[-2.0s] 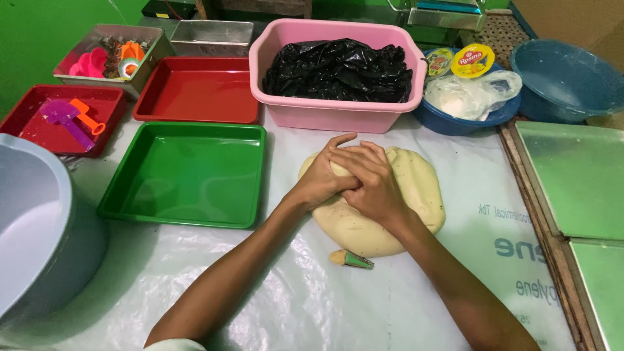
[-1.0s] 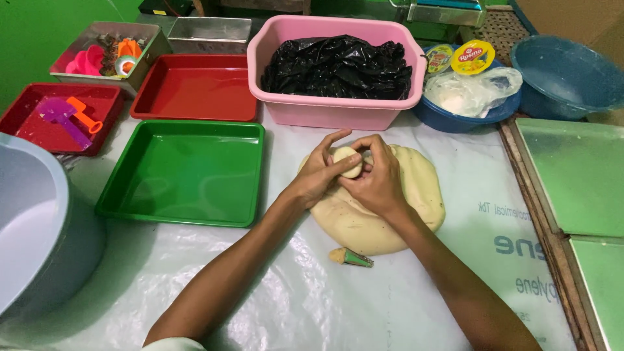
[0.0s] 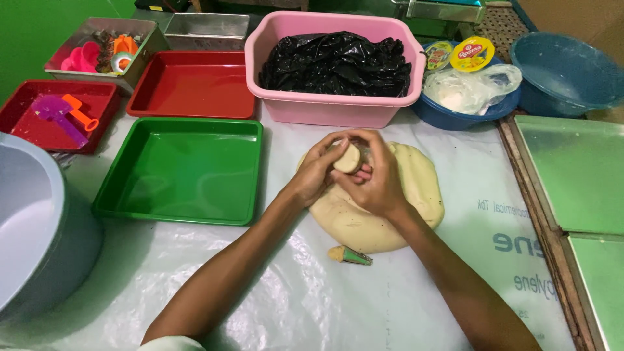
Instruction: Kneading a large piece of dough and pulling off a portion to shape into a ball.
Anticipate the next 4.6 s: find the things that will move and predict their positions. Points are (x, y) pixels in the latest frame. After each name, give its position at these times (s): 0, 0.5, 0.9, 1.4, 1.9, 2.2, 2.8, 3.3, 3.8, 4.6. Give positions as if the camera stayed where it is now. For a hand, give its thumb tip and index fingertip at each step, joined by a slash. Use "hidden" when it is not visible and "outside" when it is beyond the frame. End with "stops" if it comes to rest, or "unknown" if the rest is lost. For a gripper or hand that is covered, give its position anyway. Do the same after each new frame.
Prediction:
left hand: (346, 140)/(355, 132) (340, 136)/(356, 134) (338, 135)/(355, 135) (329, 130)/(350, 128) (327, 130)/(349, 129) (332, 134)/(356, 136) (336, 133)/(358, 141) (361, 149)/(359, 154) (355, 144)/(358, 142) (355, 145)/(361, 153)
right hand: (331, 171)/(346, 138) (344, 144)/(367, 166) (346, 142)/(362, 163) (338, 167)/(342, 144) (346, 151)/(358, 161) (341, 154)/(359, 169) (350, 149)/(358, 164) (372, 141)/(366, 145) stops

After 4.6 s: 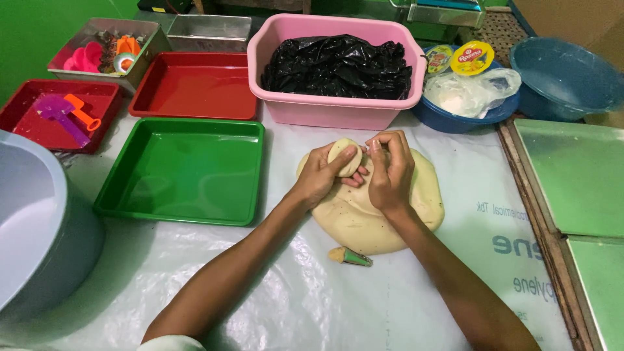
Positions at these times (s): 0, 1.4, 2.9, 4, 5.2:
left hand: (354, 147)/(361, 155) (355, 150)/(362, 145) (359, 159)/(364, 146) (348, 144)/(333, 175) (312, 126)/(364, 119)
right hand: (375, 141)/(368, 148) (372, 141)/(367, 149) (372, 141)/(370, 144) (369, 142)/(365, 150) (352, 169)/(346, 180)

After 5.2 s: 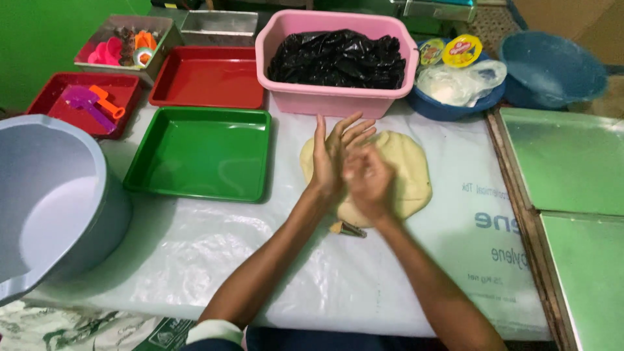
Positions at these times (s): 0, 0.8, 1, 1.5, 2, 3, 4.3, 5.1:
small dough ball: hidden hidden (363, 189) hidden hidden (374, 187) (376, 189) (369, 179)
left hand: (317, 117)/(363, 111) (316, 150)/(323, 105) (328, 167)/(327, 107) (346, 169)/(329, 112) (316, 155)/(310, 101) (380, 237)/(374, 142) (388, 242)/(372, 152) (383, 186)/(365, 141)
right hand: (351, 154)/(346, 164) (330, 187)/(328, 130) (385, 162)/(374, 107) (365, 175)/(353, 126) (336, 190)/(325, 139) (391, 153)/(377, 118) (402, 158)/(383, 118) (422, 152)/(399, 121)

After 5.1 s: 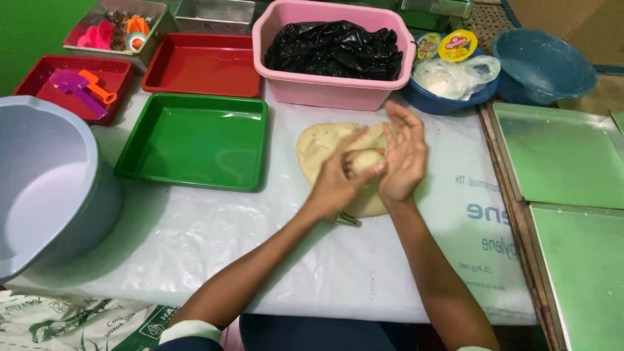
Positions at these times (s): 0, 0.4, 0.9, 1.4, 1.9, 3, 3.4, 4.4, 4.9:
small dough ball: (367, 163) (341, 146) (351, 145) (352, 135) (348, 147) (348, 131) (349, 137) (342, 136) (349, 145)
left hand: (380, 170)/(363, 125) (349, 144)/(334, 114) (354, 140)/(341, 114) (356, 139)/(347, 109) (352, 141)/(346, 112) (345, 126)/(356, 119) (348, 132)/(350, 118) (344, 125)/(346, 114) (348, 136)/(343, 115)
right hand: (422, 135)/(398, 103) (330, 163)/(341, 122) (332, 152)/(350, 124) (338, 150)/(341, 121) (331, 156)/(335, 137) (345, 134)/(347, 131) (360, 121)/(356, 139) (334, 149)/(340, 118) (335, 152)/(335, 130)

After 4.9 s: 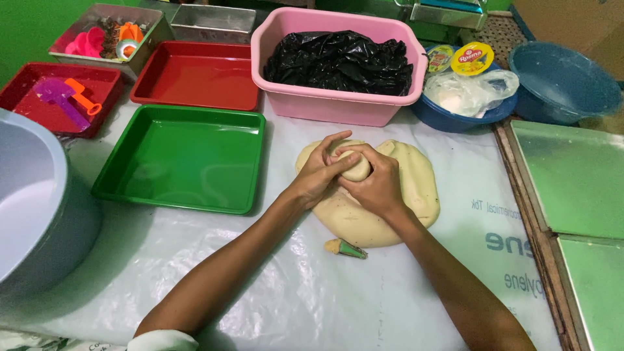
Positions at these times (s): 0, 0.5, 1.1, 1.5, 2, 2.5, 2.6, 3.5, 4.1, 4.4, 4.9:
left hand: (354, 156)/(348, 133) (361, 171)/(353, 133) (353, 159)/(352, 138) (357, 168)/(354, 135) (360, 162)/(358, 133) (365, 173)/(361, 138) (364, 174)/(361, 138) (349, 160)/(349, 136) (351, 145)/(351, 130) (341, 142)/(343, 124) (341, 146)/(342, 127)
right hand: (339, 173)/(340, 150) (341, 171)/(347, 158) (338, 176)/(348, 159) (337, 179)/(338, 164) (340, 177)/(344, 145) (337, 180)/(338, 152) (338, 176)/(342, 157) (334, 176)/(342, 154) (338, 172)/(352, 129) (347, 154)/(359, 123) (351, 152)/(349, 124)

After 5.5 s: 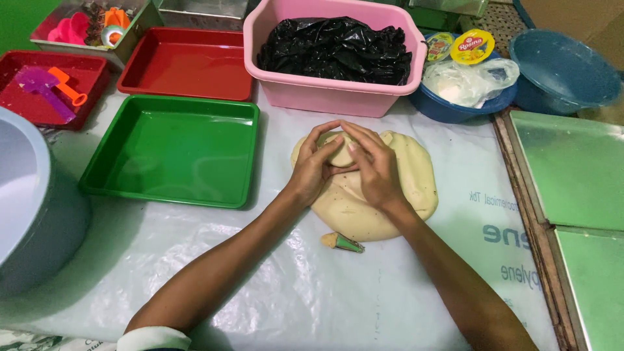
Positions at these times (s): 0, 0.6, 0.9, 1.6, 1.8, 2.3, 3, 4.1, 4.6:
small dough ball: (340, 150) (339, 149) (343, 154) (351, 160) (358, 159) (362, 157) (355, 162) (356, 158) (347, 154)
left hand: (339, 137)/(339, 122) (356, 151)/(343, 123) (359, 159)/(347, 120) (362, 170)/(349, 121) (358, 154)/(347, 124) (362, 172)/(347, 125) (361, 166)/(355, 125) (361, 170)/(354, 123) (363, 165)/(355, 124)
right hand: (354, 145)/(338, 125) (340, 168)/(337, 136) (342, 175)/(336, 129) (336, 169)/(335, 151) (335, 160)/(344, 149) (340, 160)/(348, 149) (334, 172)/(341, 143) (336, 167)/(343, 149) (335, 167)/(337, 135)

